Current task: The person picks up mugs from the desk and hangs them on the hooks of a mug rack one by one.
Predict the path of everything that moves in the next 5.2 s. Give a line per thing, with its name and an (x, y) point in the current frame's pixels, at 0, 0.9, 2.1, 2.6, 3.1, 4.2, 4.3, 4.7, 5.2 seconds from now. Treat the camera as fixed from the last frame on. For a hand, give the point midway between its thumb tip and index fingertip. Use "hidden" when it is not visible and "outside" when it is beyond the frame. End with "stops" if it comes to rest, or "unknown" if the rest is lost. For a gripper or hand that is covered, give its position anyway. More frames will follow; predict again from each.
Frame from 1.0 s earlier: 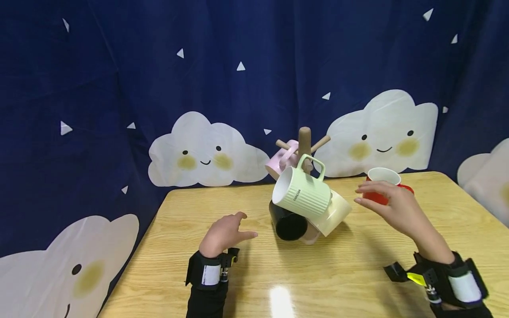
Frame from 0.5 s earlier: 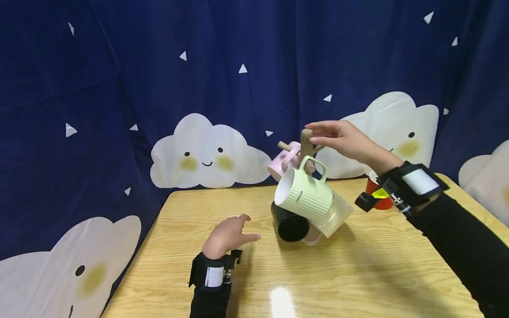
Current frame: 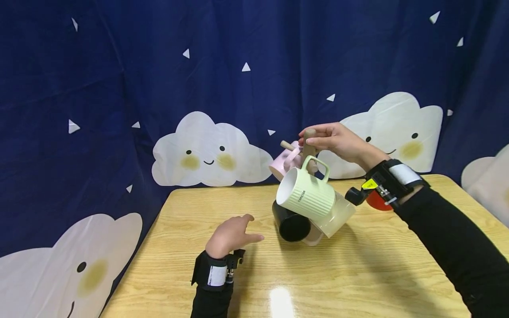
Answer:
right hand: (305, 139) (312, 136) (312, 141) (307, 139) (309, 143) (314, 136) (328, 132) (403, 162) (417, 188)

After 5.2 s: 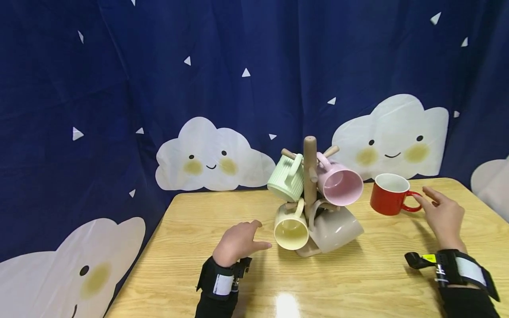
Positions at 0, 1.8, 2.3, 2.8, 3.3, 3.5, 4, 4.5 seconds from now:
red mug: (390, 194) (424, 172) (366, 211) (311, 222) (297, 242) (296, 241) (299, 236) (299, 236)
left hand: (268, 237) (265, 234) (266, 233) (267, 234) (266, 208) (259, 193) (303, 219) (306, 220)
right hand: (422, 191) (477, 175) (424, 193) (354, 209) (332, 221) stops

